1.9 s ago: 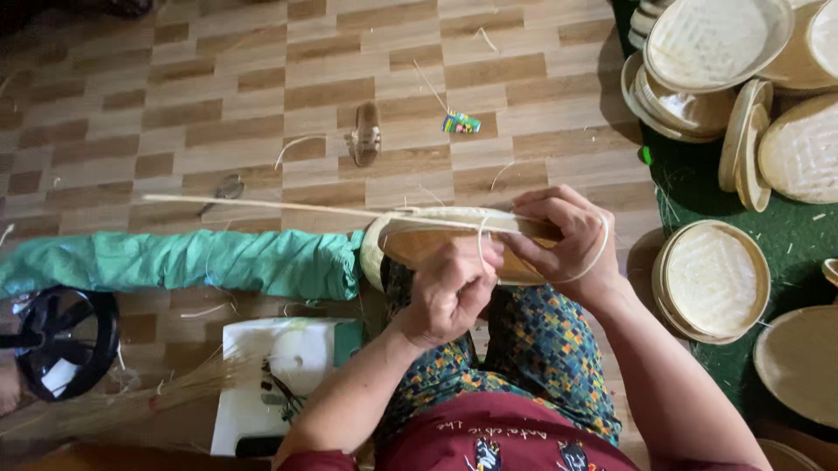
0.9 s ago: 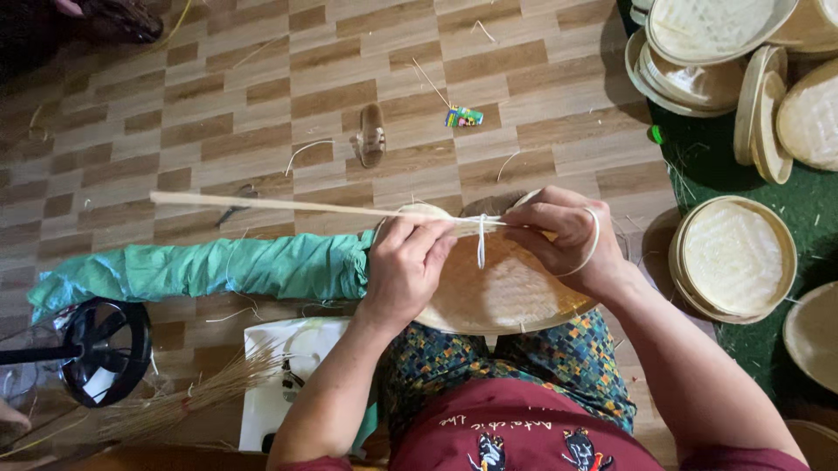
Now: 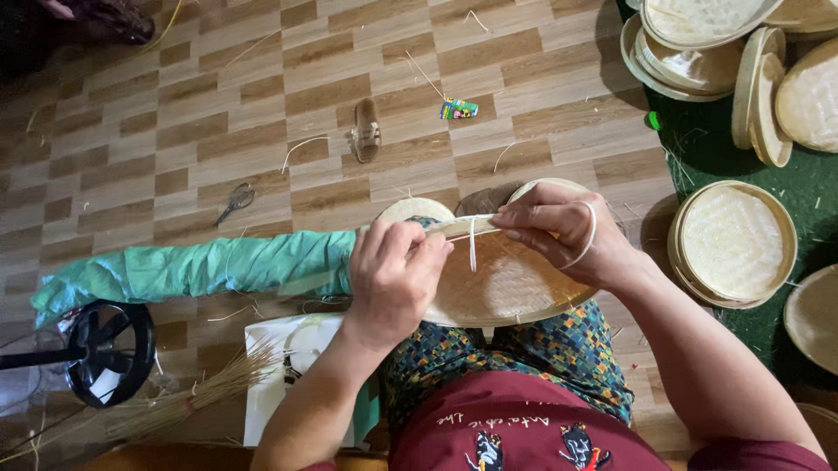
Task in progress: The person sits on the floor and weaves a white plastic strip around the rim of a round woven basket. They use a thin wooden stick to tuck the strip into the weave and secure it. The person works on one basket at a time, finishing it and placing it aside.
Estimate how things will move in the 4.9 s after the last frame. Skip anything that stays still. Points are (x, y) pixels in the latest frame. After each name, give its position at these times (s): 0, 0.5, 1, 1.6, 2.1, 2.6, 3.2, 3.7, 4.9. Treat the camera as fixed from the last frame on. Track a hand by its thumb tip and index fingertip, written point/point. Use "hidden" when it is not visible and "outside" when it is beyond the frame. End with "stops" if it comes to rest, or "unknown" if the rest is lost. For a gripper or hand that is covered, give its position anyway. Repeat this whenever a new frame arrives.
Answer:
round woven bamboo basket: (498, 268) (494, 271) (501, 273) (488, 290) (493, 256) (485, 268) (485, 276) (475, 281) (460, 281)
white plastic strip: (591, 235) (573, 237) (565, 263) (551, 296) (546, 251) (535, 276) (521, 341) (512, 339) (498, 151)
thin wooden stick: (439, 229) (344, 271) (357, 262) (335, 290) (391, 219) (329, 248) (333, 267) (333, 279) (278, 299)
left hand: (449, 242)/(440, 236) (459, 241)/(452, 227) (478, 265)/(476, 254) (482, 206)/(477, 210) (479, 240)/(490, 230) (496, 286)/(501, 290) (482, 278)/(490, 284) (498, 336)/(497, 349) (461, 216)/(454, 225)
right hand: (509, 233)/(498, 219) (499, 242)/(497, 223) (495, 243)/(498, 228) (497, 270)/(489, 250) (505, 238)/(488, 203) (503, 242)/(484, 212) (489, 263)/(472, 233) (495, 256)/(475, 236) (488, 275)/(473, 262)

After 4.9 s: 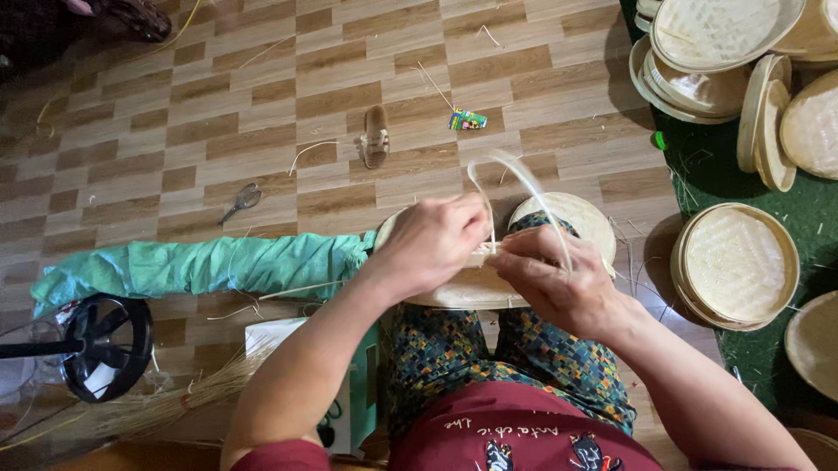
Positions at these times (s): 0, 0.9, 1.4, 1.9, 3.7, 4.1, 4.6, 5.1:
round woven bamboo basket: (482, 275) (484, 276) (484, 280) (479, 280) (487, 239) (488, 263) (497, 257) (513, 249)
white plastic strip: (517, 170) (558, 159) (492, 183) hidden hidden (496, 372) (502, 372) (489, 377)
thin wooden stick: (334, 283) (339, 276) (446, 270) (375, 282) (392, 205) (394, 281) (392, 277) (378, 266)
metal lacing needle: hidden hidden hidden hidden hidden (435, 291) (479, 273) hidden
left hand: (484, 222)/(476, 230) (471, 255)/(466, 249) (418, 264)/(423, 261) (241, 241)/(224, 232) unknown
right hand: (505, 271)/(494, 259) (522, 301)/(495, 259) (524, 303)/(495, 265) (524, 296)/(500, 264) (540, 229)/(531, 201) (529, 275)/(538, 252) (536, 274)/(547, 244) (510, 275)/(515, 238)

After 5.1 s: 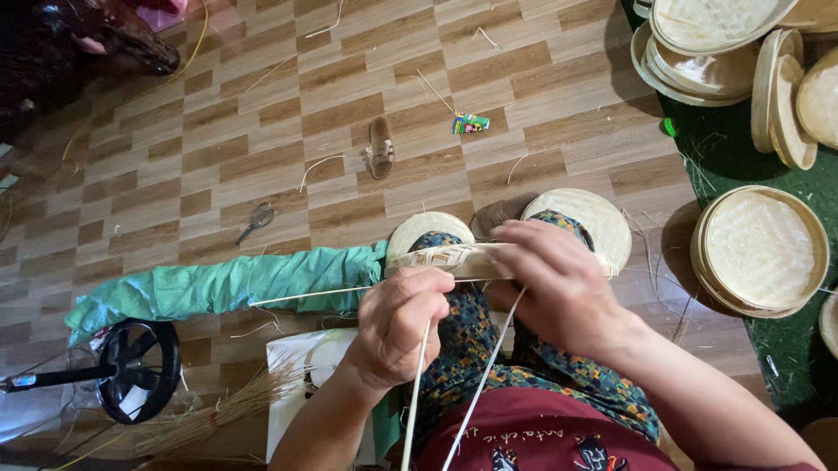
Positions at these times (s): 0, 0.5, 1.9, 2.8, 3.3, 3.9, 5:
round woven bamboo basket: (495, 263) (491, 259) (487, 241) (492, 242) (488, 236) (488, 230) (495, 203)
white plastic strip: (469, 412) (449, 411) (358, 103) (368, 133) (499, 68) (527, 61) (460, 262)
thin wooden stick: (347, 290) (338, 279) (352, 205) (372, 186) (417, 148) (429, 136) (400, 115)
metal lacing needle: hidden hidden (461, 233) (470, 227) (493, 214) (500, 202) hidden
left hand: (441, 293)/(438, 301) (445, 287)/(442, 288) (429, 226)/(419, 200) (460, 210)/(462, 199) (426, 207)/(433, 194) (406, 217)/(415, 204) (422, 356)/(444, 350)
right hand: (497, 289)/(498, 249) (486, 287)/(475, 259) (477, 222)/(470, 199) (478, 212)/(475, 198) (511, 190)/(517, 178) (521, 182)/(521, 165) (491, 164)/(480, 138)

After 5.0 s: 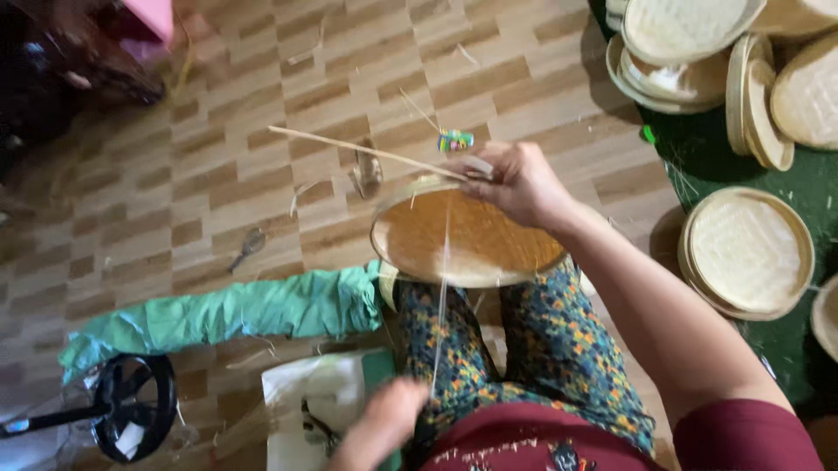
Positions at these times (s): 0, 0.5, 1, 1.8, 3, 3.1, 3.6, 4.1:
round woven bamboo basket: (471, 235) (458, 278) (471, 291) (475, 288) (481, 293) (480, 311) stops
white plastic strip: (443, 294) (470, 444) outside (435, 378) (527, 402) (495, 332) (490, 323) (483, 278)
thin wooden stick: (367, 150) (340, 272) (354, 319) (343, 302) (341, 250) (325, 289) (273, 324) (395, 309)
left hand: (410, 393)/(433, 386) (348, 397)/(334, 386) (426, 317)/(416, 314) (452, 297)/(452, 280) (451, 402)/(473, 395) (437, 332)/(466, 318) (464, 268)/(469, 262) (402, 280)/(405, 270)
right hand: (465, 195)/(452, 169) (473, 284)/(460, 247) (482, 327)/(466, 283) (474, 306)/(463, 263) (470, 269)/(457, 249) (463, 291)/(448, 270) (486, 309)/(473, 268) (500, 276)/(486, 267)

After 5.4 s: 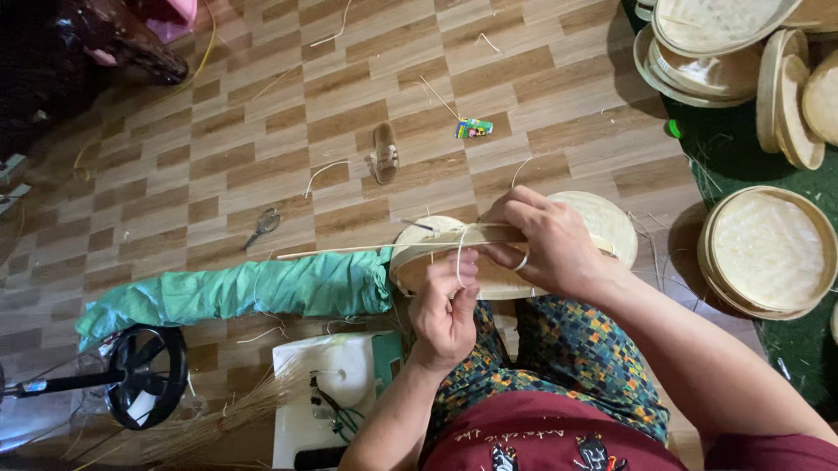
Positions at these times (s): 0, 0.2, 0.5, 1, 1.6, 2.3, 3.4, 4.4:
round woven bamboo basket: (498, 262) (496, 258) (496, 246) (496, 236) stops
white plastic strip: (462, 249) (462, 246) (472, 226) (478, 210) (471, 205) (483, 207) (480, 196) (501, 298)
thin wooden stick: (373, 247) (369, 237) (368, 206) (445, 205) (450, 187) hidden (378, 226) (375, 244)
metal lacing needle: (422, 225) (421, 215) (428, 189) (421, 176) (426, 169) (423, 172) (433, 175) (423, 193)
left hand: (473, 280)/(470, 278) (469, 276)/(465, 278) (472, 246)/(465, 238) (439, 209)/(430, 206) (450, 199)/(439, 189) (481, 206)/(478, 218) (498, 230)/(502, 234) (473, 229)/(485, 252)
right hand: (491, 249)/(496, 226) (487, 243)/(486, 212) (489, 212)/(487, 199) (498, 198)/(484, 184) (479, 193)/(477, 181) (489, 202)/(484, 192) (496, 227)/(474, 200) (498, 233)/(487, 216)

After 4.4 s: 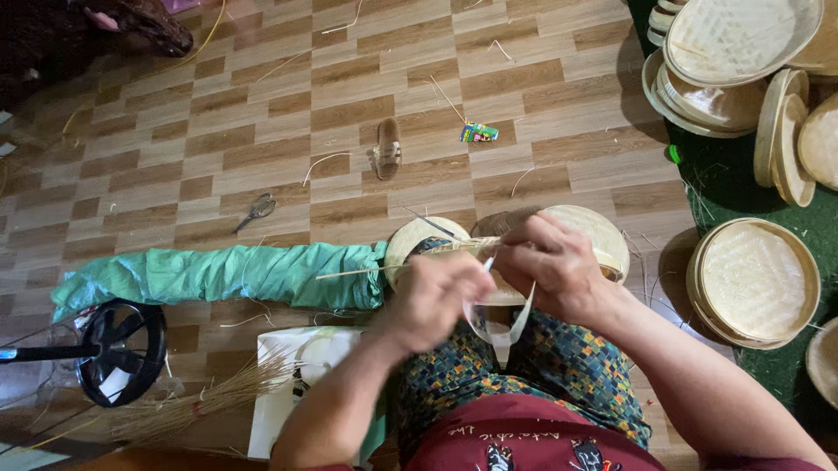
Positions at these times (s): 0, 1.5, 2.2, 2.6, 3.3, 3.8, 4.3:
round woven bamboo basket: (504, 272) (482, 269) (496, 255) (489, 260) (486, 281) (489, 283) (504, 288)
white plastic strip: (501, 338) (317, 240) (365, 285) (423, 376) (440, 440) (449, 442) (446, 413)
thin wooden stick: (380, 270) (393, 260) (433, 231) (430, 255) (442, 293) (451, 292) (460, 291)
metal lacing needle: (432, 224) hidden hidden (453, 280) hidden hidden hidden
left hand: (481, 269)/(489, 290) (158, 235)/(159, 250) (218, 215)/(221, 212) (424, 311)/(415, 299) (428, 299)/(420, 296) (437, 283)/(434, 292) (461, 267)/(452, 263)
right hand: (502, 270)/(494, 254) (495, 253)/(490, 237) (525, 258)/(531, 229) (516, 264)/(529, 246) (526, 301)/(543, 277) (530, 301)/(550, 272) (499, 302)/(486, 271)

